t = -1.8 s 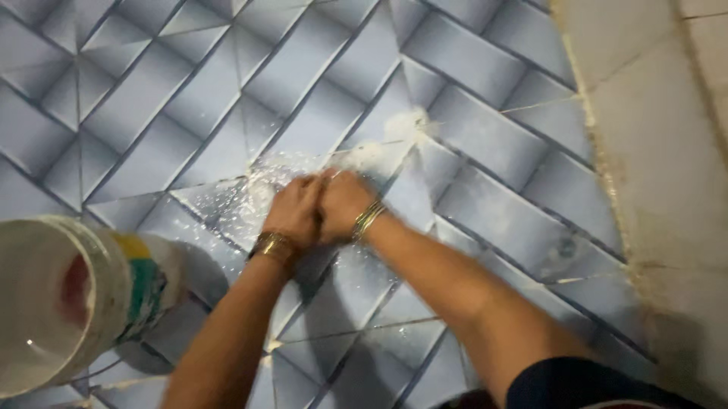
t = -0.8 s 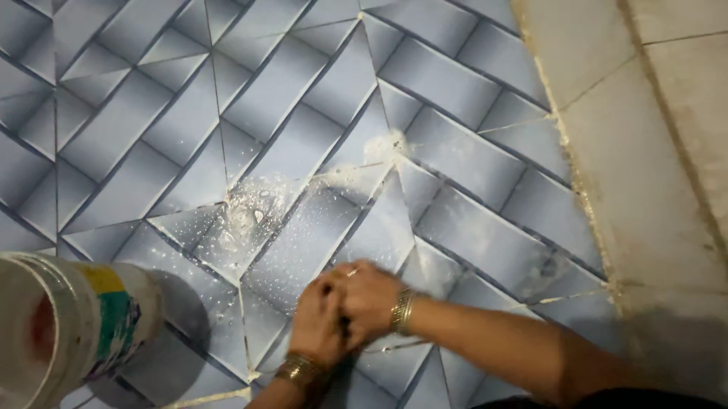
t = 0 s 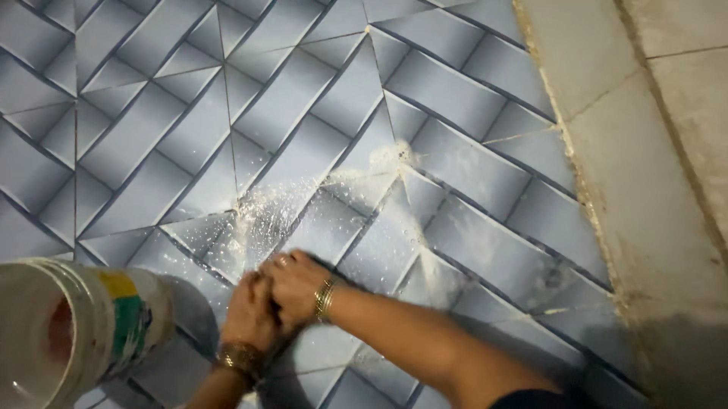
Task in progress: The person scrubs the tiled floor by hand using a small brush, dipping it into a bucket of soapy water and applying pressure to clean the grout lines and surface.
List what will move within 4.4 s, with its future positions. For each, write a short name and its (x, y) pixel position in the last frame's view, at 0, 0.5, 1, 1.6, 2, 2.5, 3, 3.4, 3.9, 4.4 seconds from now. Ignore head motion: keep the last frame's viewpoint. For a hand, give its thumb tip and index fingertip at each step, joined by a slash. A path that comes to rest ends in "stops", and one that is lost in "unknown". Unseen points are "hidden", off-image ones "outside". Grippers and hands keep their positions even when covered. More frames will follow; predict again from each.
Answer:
small dark oval scrub brush: hidden (323, 217) (314, 224) (304, 232) (285, 168) (319, 278) hidden hidden hidden (291, 197)
left hand: (283, 308)/(271, 270) (352, 250)/(328, 200) (291, 265)/(265, 210) (326, 267)/(308, 219) (303, 205)/(282, 150) (336, 318)/(317, 263) (292, 237)/(264, 189) (296, 290)/(267, 249) (342, 240)/(335, 195) (309, 256)/(276, 215)
right hand: (287, 324)/(280, 293) (327, 258)/(316, 219) (277, 257)/(271, 237) (308, 271)/(293, 239) (291, 198)/(282, 179) (329, 308)/(312, 286) (279, 241)/(282, 223) (293, 297)/(273, 268) (345, 231)/(334, 213) (297, 224)/(280, 192)

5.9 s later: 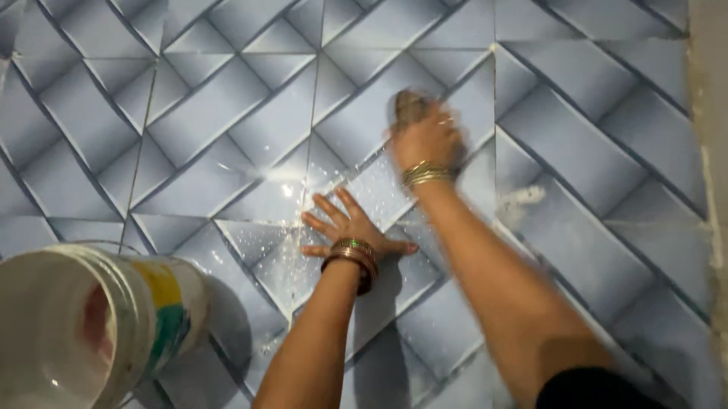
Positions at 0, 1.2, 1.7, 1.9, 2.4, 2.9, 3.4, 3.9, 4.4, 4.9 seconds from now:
small dark oval scrub brush: (414, 114) (313, 69) (333, 100) (344, 135) (337, 95) (276, 142) (298, 184) (321, 173) (342, 159) (349, 174)
left hand: (418, 251)/(338, 191) (396, 256)/(324, 194) (394, 294)/(327, 236) (367, 251)/(308, 215) (323, 230)/(296, 211) (323, 218)/(286, 203) (241, 212)/(208, 215) (264, 243)/(227, 251) (302, 261)/(250, 279) (316, 281)/(264, 303)
right hand: (389, 126)/(431, 110) (304, 93)/(303, 56) (325, 109)/(325, 85) (332, 147)/(328, 129) (326, 123)/(323, 87) (272, 162)/(261, 127) (306, 210)/(283, 166) (323, 203)/(306, 159) (341, 186)/(326, 147) (342, 207)/(332, 163)

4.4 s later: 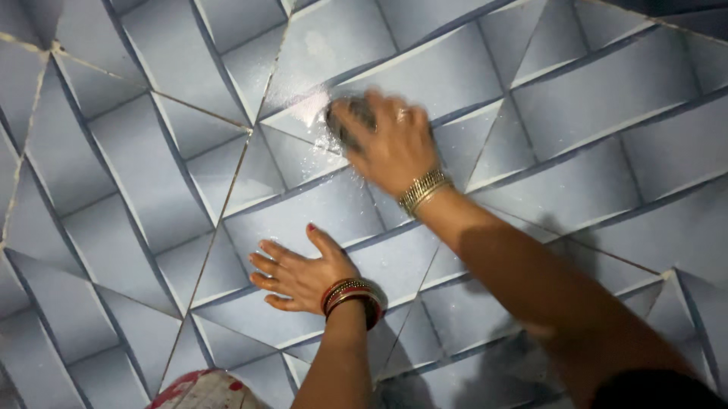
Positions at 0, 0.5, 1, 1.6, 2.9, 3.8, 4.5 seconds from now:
small dark oval scrub brush: (354, 122) (362, 138) (334, 71) (400, 131) (629, 123) (432, 156) (466, 150)
left hand: (311, 229)/(260, 244) (326, 247)/(276, 263) (253, 224)/(203, 251) (354, 199)/(321, 170) (438, 243)/(403, 197) (423, 239)/(401, 199) (445, 207)/(421, 163)
right hand: (352, 152)/(335, 108) (353, 174)/(342, 126) (335, 104)/(325, 49) (388, 164)/(395, 112) (590, 140)/(647, 92) (415, 187)/(435, 135) (452, 174)/(473, 129)

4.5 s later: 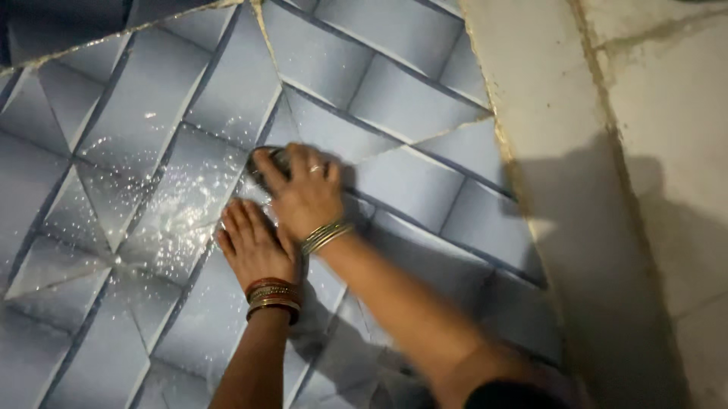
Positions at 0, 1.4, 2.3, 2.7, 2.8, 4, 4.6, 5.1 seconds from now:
small dark oval scrub brush: (272, 169) (250, 162) (269, 161) (271, 74) (277, 87) (244, 66) (333, 190) (276, 153)
left hand: (286, 227)/(244, 200) (274, 231)/(233, 214) (241, 181)/(209, 161) (261, 120)/(198, 83) (251, 114)/(194, 70) (276, 183)/(229, 166) (303, 265)/(261, 238) (301, 265)/(253, 232)
right hand: (276, 195)/(263, 150) (266, 185)/(243, 138) (275, 193)/(250, 151) (287, 108)/(254, 57) (295, 122)/(253, 78) (254, 101)/(221, 42) (343, 213)/(313, 191) (292, 183)/(250, 150)

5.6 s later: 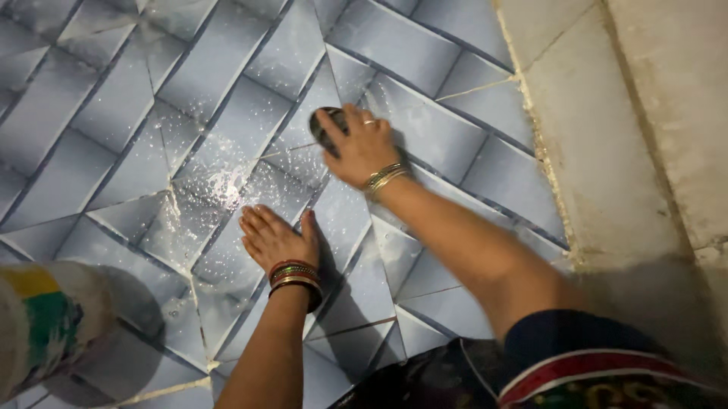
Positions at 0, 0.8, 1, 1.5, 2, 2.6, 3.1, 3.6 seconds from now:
small dark oval scrub brush: (331, 130) (346, 165) (406, 90) (391, 81) (351, 89) (447, 73) (427, 86) (380, 134)
left hand: (308, 215)/(254, 207) (337, 216)/(269, 177) (337, 220)/(268, 181) (358, 217)/(287, 160) (356, 216)/(300, 142) (376, 222)/(306, 153) (370, 239)/(321, 179) (367, 242)/(318, 186)
right hand: (325, 160)/(318, 116) (350, 185)/(332, 150) (391, 113)/(403, 72) (372, 102)/(386, 61) (329, 112)/(352, 69) (422, 93)/(447, 52) (409, 108)/(420, 66) (374, 159)/(372, 121)

